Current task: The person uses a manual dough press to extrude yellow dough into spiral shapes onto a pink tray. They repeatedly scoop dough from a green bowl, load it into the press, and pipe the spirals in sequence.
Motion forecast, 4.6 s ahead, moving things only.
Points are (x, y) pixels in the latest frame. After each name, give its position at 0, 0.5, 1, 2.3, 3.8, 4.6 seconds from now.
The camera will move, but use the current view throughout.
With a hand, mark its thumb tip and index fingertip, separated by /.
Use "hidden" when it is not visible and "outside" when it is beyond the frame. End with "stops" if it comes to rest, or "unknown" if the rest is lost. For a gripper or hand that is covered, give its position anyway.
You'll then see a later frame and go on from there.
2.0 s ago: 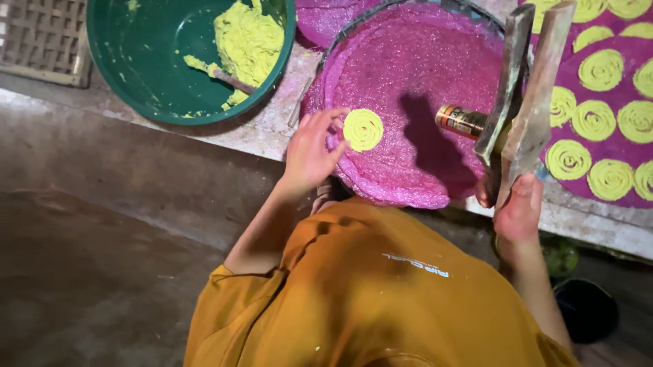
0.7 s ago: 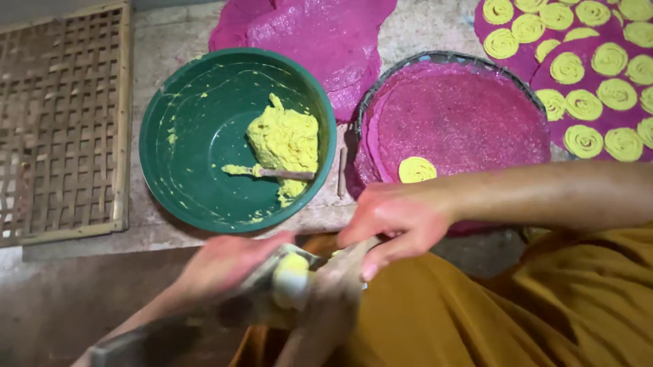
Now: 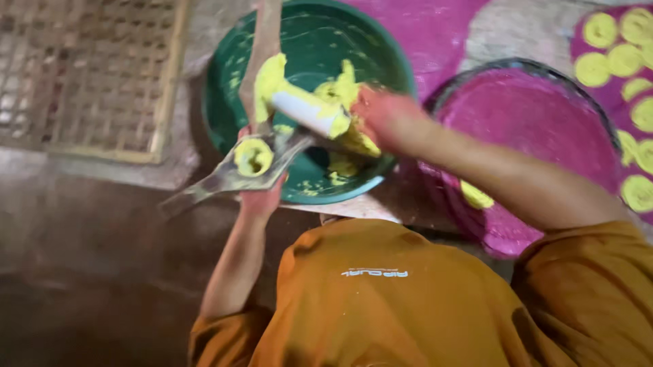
wooden dough press with metal barrel: (260, 138) (262, 144) (267, 140) (290, 143) (229, 90) (251, 85)
wooden spatula: hidden hidden hidden (361, 132) (293, 91) (315, 124)
left hand: (288, 161)/(264, 141) (284, 147)/(257, 126) (273, 141)/(258, 120) (307, 154)/(280, 116) (253, 98)/(214, 71) (276, 99)/(225, 57)
right hand: (356, 128)/(350, 107) (352, 141)/(348, 134) (364, 153)/(366, 153) (396, 129)/(384, 131) (334, 123)/(328, 108) (340, 135)/(333, 118)

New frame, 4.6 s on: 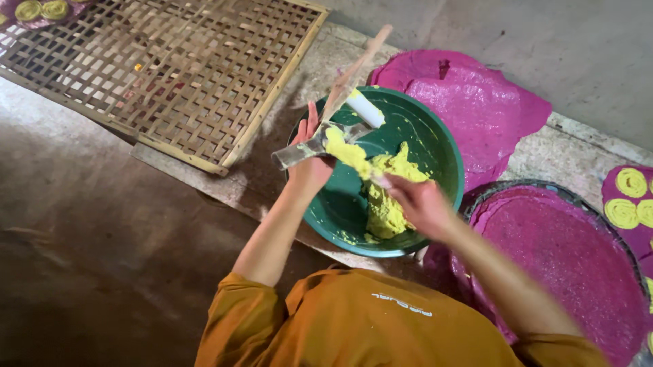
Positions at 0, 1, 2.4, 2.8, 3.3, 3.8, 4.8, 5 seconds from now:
wooden dough press with metal barrel: (332, 131) (364, 169) (341, 146) (354, 126) (401, 167) (496, 287) outside outside
wooden spatula: (375, 177) hidden (438, 116) (413, 151) (445, 202) (420, 190) stops
round tray with pink mesh liners: (556, 270) (556, 270) (556, 270) (556, 270) (556, 270) (556, 270) (544, 265) (524, 266)
left hand: (347, 148)/(320, 104) (333, 155)/(354, 147) (327, 182)/(330, 167) (359, 161)/(362, 152) (391, 202)/(400, 193) (458, 298)/(475, 275) (496, 218)/(488, 186) (465, 215)/(456, 198)
right hand: (395, 192)/(391, 177) (396, 200)/(391, 190) (461, 135)/(454, 114) (419, 161)/(414, 142) (452, 195)/(458, 168) (572, 317)/(583, 282) outside/(629, 359) outside/(624, 363)

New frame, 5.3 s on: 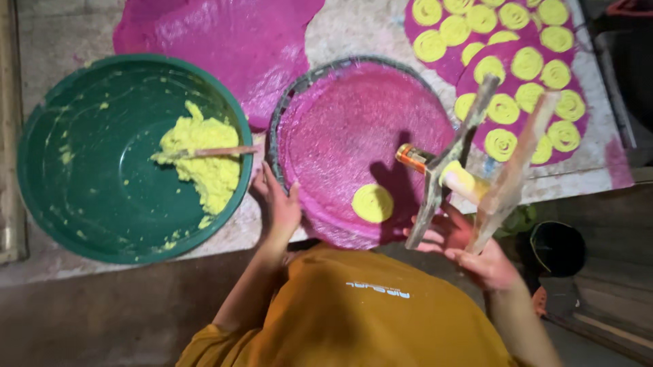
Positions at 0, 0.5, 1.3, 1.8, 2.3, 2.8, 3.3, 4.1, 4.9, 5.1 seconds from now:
wooden dough press with metal barrel: (461, 181) (396, 175) (372, 176) (367, 169) (389, 168) (411, 147) (430, 147) (363, 171) (359, 152) (342, 165)
small yellow dough coil: hidden hidden hidden (325, 189) (325, 189) (337, 197) hidden hidden hidden hidden
left hand: (300, 180)/(265, 156) (367, 180)/(361, 153) (295, 139)/(311, 118) (280, 119)/(300, 112) (307, 114)/(333, 103) (341, 203)/(342, 169) (230, 176)/(235, 146) (284, 126)/(303, 114) (273, 102)/(298, 98) (258, 114)/(280, 106)
right hand: (447, 257)/(433, 199) (431, 241)/(384, 203) (427, 192)/(404, 213) (420, 192)/(403, 212) (450, 188)/(425, 206) (450, 175)/(419, 183) (476, 181)/(432, 178) (410, 184)/(401, 209) (410, 175)/(403, 195) (392, 184)/(386, 212)

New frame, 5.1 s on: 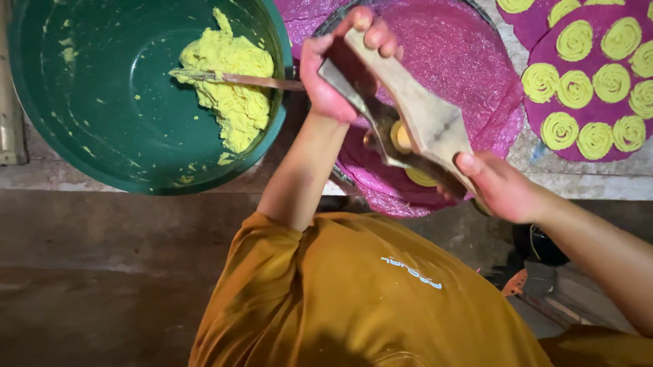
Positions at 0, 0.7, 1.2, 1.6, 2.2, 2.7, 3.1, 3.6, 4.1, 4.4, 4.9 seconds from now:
wooden dough press with metal barrel: (416, 124) (405, 110) (478, 140) (443, 96) (428, 156) (505, 170) (490, 164) (520, 153) (568, 185) (566, 186) (560, 178)
left hand: (328, 37)/(363, 32) (312, 21)/(347, 15) (390, 40)/(430, 36) outside/(392, 0) (338, 57)/(370, 58) (438, 56)/(490, 67) (408, 162)/(417, 131) (403, 132)/(421, 118) (402, 139)/(419, 136) (399, 131)/(413, 125) (351, 91)/(325, 52)
right hand: (468, 156)/(442, 183) (455, 144)/(438, 174) (535, 167)/(494, 191) (487, 128)/(472, 155) (480, 179)/(451, 210) (563, 213)/(509, 224) (542, 202)/(492, 208) (549, 203)/(492, 188) (581, 242)/(525, 206) (581, 243)/(523, 204) (579, 230)/(511, 198)

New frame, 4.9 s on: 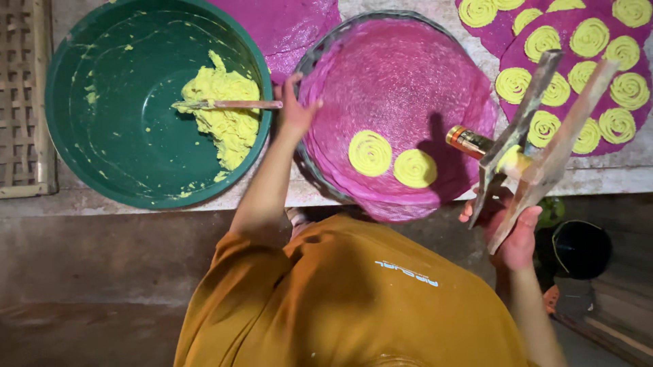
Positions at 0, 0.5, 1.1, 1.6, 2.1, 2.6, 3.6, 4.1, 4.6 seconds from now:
wooden dough press with metal barrel: (520, 161) (426, 139) (379, 133) (387, 136) (377, 142) (361, 128) (411, 88) (363, 157) (426, 171)
left hand: (325, 103)/(298, 71) (332, 134)/(322, 97) (290, 76)/(310, 86) (287, 79)/(312, 91) (279, 79)/(307, 93) (258, 57)/(288, 73) unknown
right hand: (542, 210)/(481, 187) (471, 167)/(433, 184) (418, 147)/(423, 170) (433, 150)/(438, 168) (427, 160)/(427, 189) (404, 147)/(412, 175) (457, 118)/(452, 145) (430, 179)/(425, 196) (482, 192)/(460, 214)

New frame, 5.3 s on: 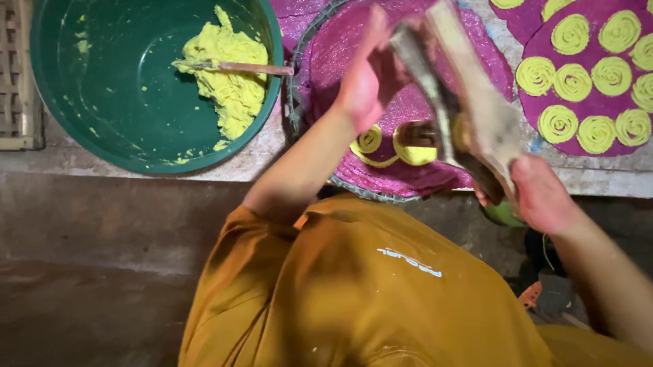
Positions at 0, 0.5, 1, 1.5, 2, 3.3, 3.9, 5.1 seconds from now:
wooden dough press with metal barrel: (469, 124) (548, 143) (406, 132) (395, 111) (409, 108) (416, 103) (391, 117) (397, 43)
left hand: (374, 21)/(423, 36) (362, 159)/(368, 141) (307, 48)/(363, 48) (304, 42)/(331, 64) (306, 32)/(339, 56) (321, 24)/(350, 46) (293, 40)/(319, 64) outside
right hand: (522, 161)/(481, 185) (585, 196)/(516, 171) (460, 145)/(434, 174) (432, 127)/(438, 152) (452, 125)/(452, 136) (462, 119)/(465, 139) (434, 136)/(437, 163) (439, 67)/(433, 82)

